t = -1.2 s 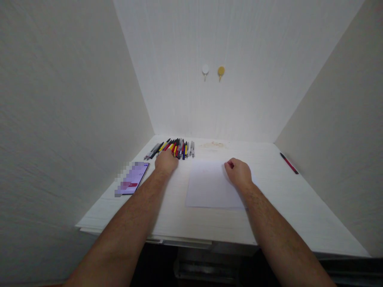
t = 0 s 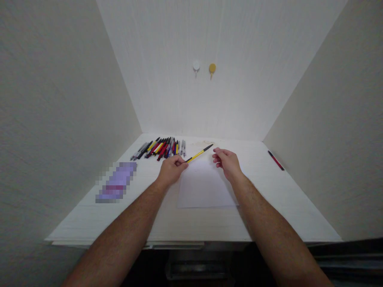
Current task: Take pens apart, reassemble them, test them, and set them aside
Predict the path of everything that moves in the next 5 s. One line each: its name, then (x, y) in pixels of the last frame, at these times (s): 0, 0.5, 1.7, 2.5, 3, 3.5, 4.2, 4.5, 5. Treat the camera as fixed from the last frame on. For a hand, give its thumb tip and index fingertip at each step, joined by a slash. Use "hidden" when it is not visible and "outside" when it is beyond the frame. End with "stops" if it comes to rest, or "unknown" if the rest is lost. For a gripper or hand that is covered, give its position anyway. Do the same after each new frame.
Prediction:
yellow pen barrel: (196, 156) (198, 163) (198, 167) stops
black pen grip section: (208, 147) (210, 157) stops
left hand: (187, 165)/(184, 166) (193, 169)/(192, 167) (194, 167)/(197, 173) (197, 174)/(194, 173) (195, 172)/(198, 174) (197, 175)/(196, 173) (196, 172)/(196, 173) stops
right hand: (215, 149)/(214, 153) (212, 151)/(215, 156) (212, 153)/(213, 157) (210, 154)/(213, 158) (212, 156)/(211, 154) (210, 154)/(213, 158) (208, 155)/(210, 154) stops

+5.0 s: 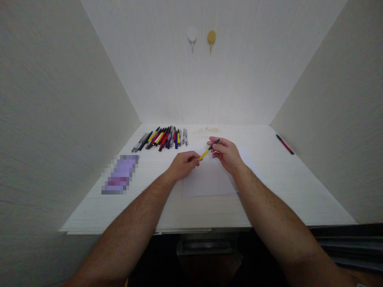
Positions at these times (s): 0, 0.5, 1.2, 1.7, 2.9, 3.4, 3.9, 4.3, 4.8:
yellow pen barrel: (202, 156) (202, 156) (201, 156) (200, 154) (200, 153) (198, 153) (193, 159) (195, 164) (195, 164)
black pen grip section: (214, 144) (215, 143) (220, 138) (222, 141) (225, 140) (218, 142) (215, 147) (210, 148) (207, 154)
thin ink refill: hidden hidden (211, 146) (210, 143) (215, 143) (212, 150) (211, 155) (205, 156) (197, 143)
left hand: (198, 161)/(200, 162) (200, 161)/(200, 161) (198, 160)/(199, 161) (198, 159)/(198, 159) (199, 159)/(199, 158) (198, 158)/(196, 158) (195, 160)/(192, 159) (201, 158)/(200, 160) (196, 155)/(194, 155)
right hand: (212, 145)/(211, 140) (209, 148)/(211, 145) (219, 137)/(219, 138) (217, 141)/(220, 139) (223, 134)/(227, 139) (215, 140)/(218, 144) (211, 145)/(215, 148) (207, 147)/(211, 150) (204, 155)/(207, 152)

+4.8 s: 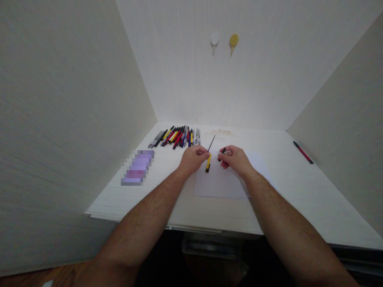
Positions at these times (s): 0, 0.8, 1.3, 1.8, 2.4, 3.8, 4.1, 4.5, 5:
black pen grip section: (222, 155) (214, 165) stops
thin ink refill: (211, 143) (217, 148) (215, 149) (215, 148) (227, 157) (225, 165) stops
left hand: (210, 155)/(208, 155) (214, 158)/(212, 158) (212, 158)/(210, 159) (212, 157)/(210, 159) (208, 155)/(206, 158) (203, 156)/(201, 156) stops
right hand: (217, 155)/(220, 152) (223, 147)/(223, 149) (226, 150)/(227, 152) (220, 156)/(221, 159) (225, 149)/(227, 153) (231, 157)/(235, 156) (231, 158)/(234, 157) (229, 159)/(233, 157) (226, 161)/(233, 157)

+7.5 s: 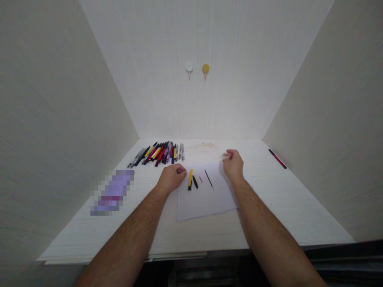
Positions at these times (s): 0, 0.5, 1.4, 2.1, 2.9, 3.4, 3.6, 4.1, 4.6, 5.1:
yellow pen barrel: (190, 179) (190, 179) (189, 177) (186, 176) (188, 174) (187, 171) (189, 167) (194, 167) stops
thin ink refill: (209, 179) (209, 179) (209, 179) (209, 179) (212, 177) (211, 173) (210, 166) (212, 161) (209, 162) (204, 164)
left hand: (185, 173)/(185, 173) (186, 173)/(186, 173) (191, 180)/(189, 175) (191, 179)/(184, 174) (187, 179)/(184, 176) (184, 176)/(183, 176) (185, 172)/(184, 173) (189, 172)/(190, 172) stops
right hand: (227, 160)/(226, 152) (212, 164)/(214, 165) (208, 175)/(210, 174) (209, 173)/(213, 174) (213, 175)/(215, 172) (212, 174)/(214, 174) (212, 168)/(213, 169) (216, 153)/(219, 153) (213, 153)/(215, 157) (208, 160)/(211, 158)

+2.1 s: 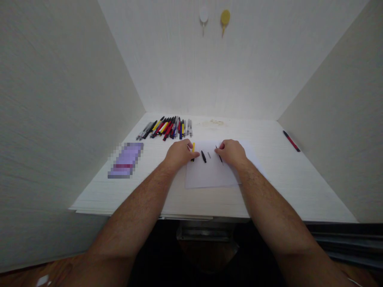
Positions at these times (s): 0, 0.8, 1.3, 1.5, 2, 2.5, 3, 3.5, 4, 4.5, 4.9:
yellow pen barrel: (193, 151) (195, 149) (196, 146) (197, 142) (202, 142) (203, 144) stops
thin ink refill: (219, 155) (220, 154) (220, 149) (220, 142) (224, 136) (221, 136) (215, 138) (215, 140) (216, 139) (216, 140) (213, 140)
left hand: (198, 154)/(192, 149) (195, 154)/(192, 151) (192, 150)/(190, 151) (192, 147)/(192, 148) (197, 147)/(198, 147) stops
right hand: (217, 150)/(221, 151) (221, 152)/(223, 150) (220, 151)/(222, 151) (221, 145)/(221, 146) (227, 129)/(230, 129) (225, 129)/(226, 133) (219, 135)/(221, 133) (215, 137)/(220, 137) stops

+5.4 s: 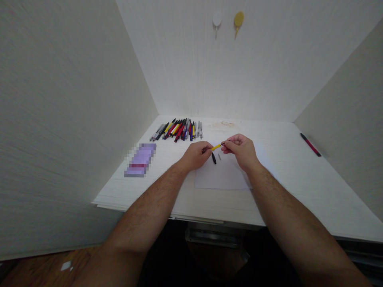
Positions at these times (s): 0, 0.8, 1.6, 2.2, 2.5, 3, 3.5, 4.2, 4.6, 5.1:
yellow pen barrel: (214, 148) (211, 144) (212, 145) (211, 145) (212, 145) (212, 146) (213, 147) (213, 146) (213, 146) (209, 140)
thin ink refill: (223, 144) (219, 136) (220, 137) (220, 137) (220, 137) (223, 140) (224, 141) (222, 141) (223, 141) (217, 131)
small metal spring: (220, 157) (220, 157) hidden hidden (227, 144) (233, 136) (231, 138) (228, 138) (226, 139) (220, 127)
left hand: (211, 150)/(213, 152) (208, 148)/(209, 148) (208, 148)/(210, 148) (208, 148)/(210, 149) (208, 148)/(210, 149) (209, 149)/(211, 150) (210, 150)/(212, 150) (210, 149)/(212, 150) (210, 150)/(212, 150) (208, 145)/(208, 144)
right hand: (224, 142)/(228, 141) (220, 155)/(219, 154) (223, 155)/(221, 154) (226, 153)/(223, 153) (229, 141)/(227, 143) (237, 132)/(237, 133) (234, 134)/(234, 135) (230, 139)/(229, 135) (227, 140)/(227, 138) (220, 150)/(220, 152)

